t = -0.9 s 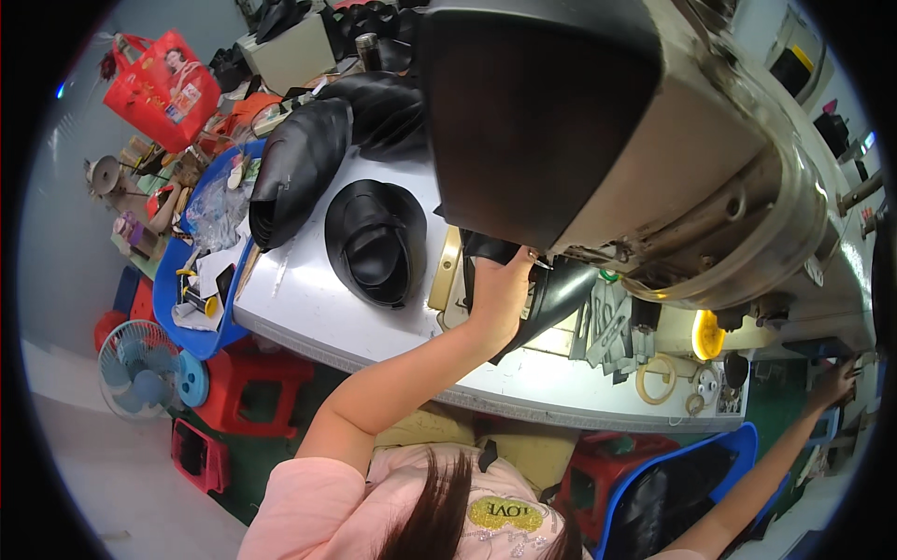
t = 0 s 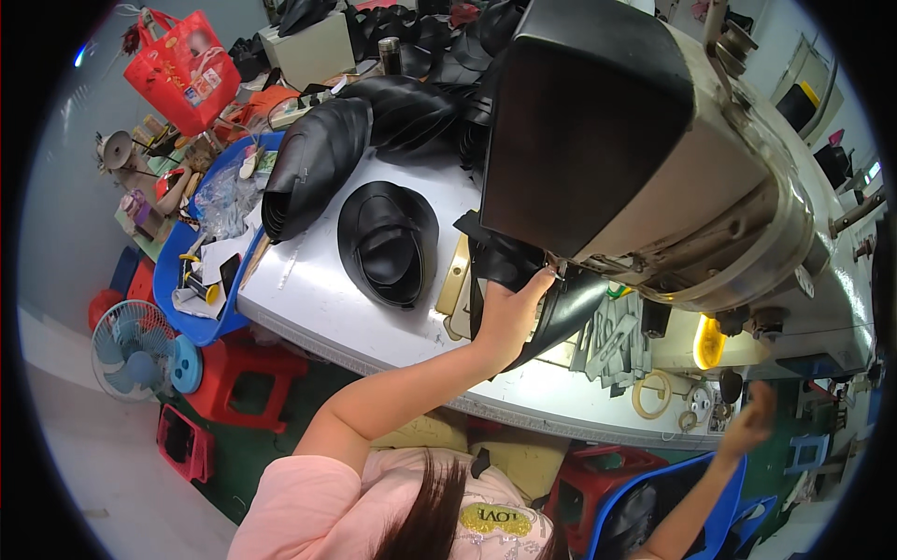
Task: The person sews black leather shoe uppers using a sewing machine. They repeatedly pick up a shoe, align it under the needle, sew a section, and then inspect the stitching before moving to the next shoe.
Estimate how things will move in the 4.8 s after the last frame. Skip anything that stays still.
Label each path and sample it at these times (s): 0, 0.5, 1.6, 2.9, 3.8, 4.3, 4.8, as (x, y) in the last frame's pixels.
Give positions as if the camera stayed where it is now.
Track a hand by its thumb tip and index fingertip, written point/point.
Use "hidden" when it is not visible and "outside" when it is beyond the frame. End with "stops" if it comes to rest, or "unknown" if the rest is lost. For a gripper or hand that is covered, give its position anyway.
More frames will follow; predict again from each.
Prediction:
black leather shoe upper: (535, 294) (532, 291) (481, 301) (505, 379) (498, 371) (487, 374) (483, 373)
small metal thread snips: hidden hidden hidden hidden (605, 429) (557, 414) (548, 408)
left hand: (548, 275)/(540, 257) (547, 270)/(540, 260) (479, 326)/(475, 297) (483, 421)/(500, 390) (505, 402)/(508, 384) (503, 415)/(509, 404) (508, 413)/(513, 400)
right hand: (760, 396)/(760, 384) (815, 371)/(815, 367) (697, 391)/(687, 387) (587, 394)/(592, 386) (588, 403)/(591, 392) (532, 407)/(536, 409) (528, 398)/(535, 404)

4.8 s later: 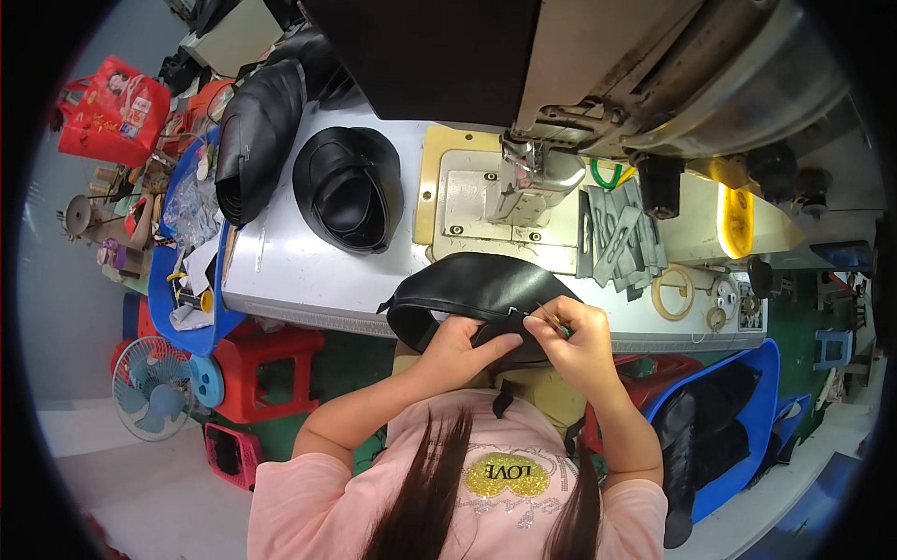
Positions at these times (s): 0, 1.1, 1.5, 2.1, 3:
black leather shoe upper: (476, 301) (485, 324) (494, 312) (497, 302) (502, 257)
small metal thread snips: (558, 328) (566, 284) (580, 300) (579, 302) (607, 257)
left hand: (513, 341)/(517, 325) (495, 309)/(506, 298) (409, 312)/(441, 298) (434, 317)/(409, 270) (496, 249)/(493, 246)
right hand: (532, 321)/(542, 326) (517, 318)/(510, 283) (551, 312)/(532, 287) (517, 319)/(518, 283) (550, 257)/(547, 252)

